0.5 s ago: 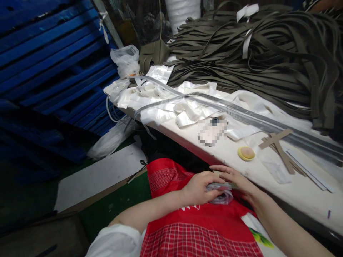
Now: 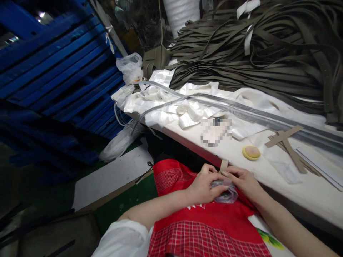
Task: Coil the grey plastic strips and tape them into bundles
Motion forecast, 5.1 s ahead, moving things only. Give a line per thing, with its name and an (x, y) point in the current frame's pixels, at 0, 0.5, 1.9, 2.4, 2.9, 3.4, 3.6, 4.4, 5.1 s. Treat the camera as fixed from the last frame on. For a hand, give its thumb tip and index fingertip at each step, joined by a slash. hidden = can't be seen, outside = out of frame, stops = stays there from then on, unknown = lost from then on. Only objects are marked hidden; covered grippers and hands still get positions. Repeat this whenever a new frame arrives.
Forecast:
grey plastic-wrapped strip: (225, 191) (223, 186) (230, 192) (228, 193) (227, 185) (237, 176) (241, 176) (249, 174) (231, 165)
brown and white paper band: (224, 167) (224, 167) (232, 179) (231, 186) (235, 178) (241, 171) (243, 171) (254, 177) (237, 169)
piece of clear tape: hidden hidden hidden hidden hidden hidden outside outside (242, 172)
left hand: (229, 189)/(228, 181) (228, 184)/(230, 180) (234, 191)/(228, 168) (235, 195)/(231, 176) (238, 172)/(239, 175) (247, 168)/(246, 167) (250, 168)/(246, 166) (258, 176)/(254, 170) (234, 167)/(235, 159)
right hand: (221, 173)/(220, 177) (229, 183)/(228, 183) (232, 184)/(230, 180) (230, 184)/(233, 186) (245, 188)/(235, 177) outside outside outside (245, 172)/(243, 174)

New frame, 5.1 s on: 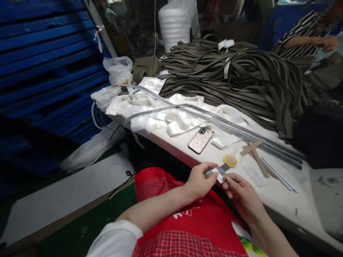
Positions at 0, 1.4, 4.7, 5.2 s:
grey plastic-wrapped strip: (214, 172) (209, 164) hidden hidden
brown and white paper band: (219, 175) (212, 165) hidden hidden
grey plastic-wrapped strip: (176, 106) (176, 106) (142, 139) (161, 163)
left hand: (217, 173)/(218, 166) (212, 164)/(212, 159) (117, 129)/(137, 120) (159, 178)/(166, 178)
right hand: (226, 178)/(224, 180) (214, 170)/(216, 178) unknown

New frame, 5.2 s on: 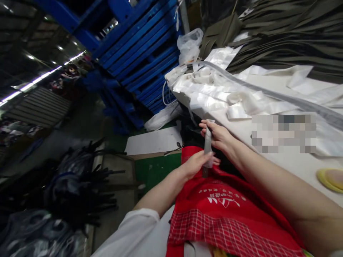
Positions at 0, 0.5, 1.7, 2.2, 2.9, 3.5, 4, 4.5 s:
grey plastic-wrapped strip: (208, 145) (221, 155) (222, 159) (218, 173) (218, 153) (223, 147) (198, 130) (220, 147)
left hand: (209, 152)/(215, 156) (220, 157)/(220, 166) (218, 158)/(229, 161) (220, 167)/(220, 179) (218, 146)/(224, 150) (220, 143)/(220, 159) (207, 134)/(210, 130) (219, 125)/(229, 144)
right hand: (207, 123)/(204, 122) (223, 146)/(227, 156) (220, 167)/(220, 171) (230, 172)/(218, 161) (218, 167)/(217, 173) (233, 139)/(235, 137) (218, 171)/(209, 175) (220, 155)/(215, 154)

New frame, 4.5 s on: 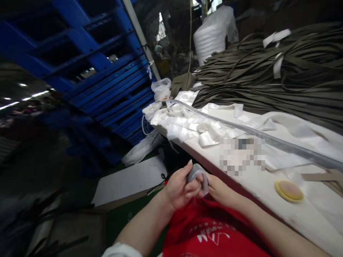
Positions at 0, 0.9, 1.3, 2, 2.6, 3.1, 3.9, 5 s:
grey plastic-wrapped strip: (198, 178) (186, 167) (164, 150) (184, 176) (163, 154) (200, 176) (217, 184) (241, 221)
left hand: (190, 161)/(202, 179) (175, 153)/(188, 164) (171, 152)/(174, 147) (176, 157)/(185, 178) (150, 144)/(163, 147) (208, 180)/(200, 188) (207, 176)/(212, 171) (245, 204)/(248, 210)
right hand: (199, 189)/(195, 188) (198, 188)/(192, 188) (204, 200)/(201, 206) (202, 187)/(196, 172) (197, 187)/(199, 197) (210, 184)/(212, 188) (217, 189)/(218, 188) (333, 199)/(327, 197)

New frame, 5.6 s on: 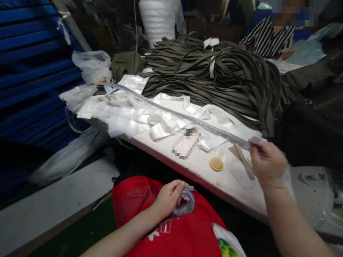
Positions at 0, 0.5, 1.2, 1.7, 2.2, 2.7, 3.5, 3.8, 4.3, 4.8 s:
grey plastic-wrapped strip: (184, 201) (183, 197) (182, 202) (191, 208) (186, 206) (190, 208) (188, 195) (191, 185) (194, 189) (197, 181)
brown and white paper band: (256, 141) (191, 199) (184, 190) (191, 193) (188, 190) (192, 193) (198, 186) (194, 181) (197, 184) (202, 183)
piece of clear tape: hidden hidden hidden hidden hidden hidden hidden hidden outside (265, 199)
left hand: (186, 181)/(190, 186) (180, 177)/(186, 184) (185, 184)/(187, 195) (191, 197)/(194, 202) (187, 191)/(187, 195) (193, 198)/(187, 191) (196, 180)/(198, 178) (198, 178)/(195, 173) (204, 182)/(199, 175) (203, 182)/(200, 174)
right hand: (247, 146)/(246, 143) (198, 207)/(197, 206) (191, 199)/(188, 199) (189, 184)/(188, 191) (190, 191)/(191, 199) (189, 197)/(192, 201) (200, 199)/(192, 179) (319, 199)/(316, 188) outside (262, 206)/(259, 210)

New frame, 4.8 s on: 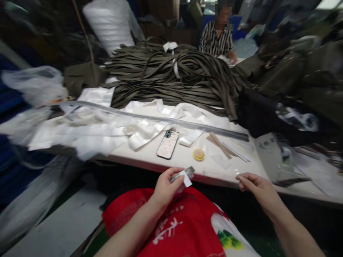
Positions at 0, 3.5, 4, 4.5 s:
grey plastic-wrapped strip: (163, 120) hidden (113, 154) outside
left hand: (186, 177)/(183, 172) (162, 188)/(165, 181) (92, 144)/(126, 139) outside

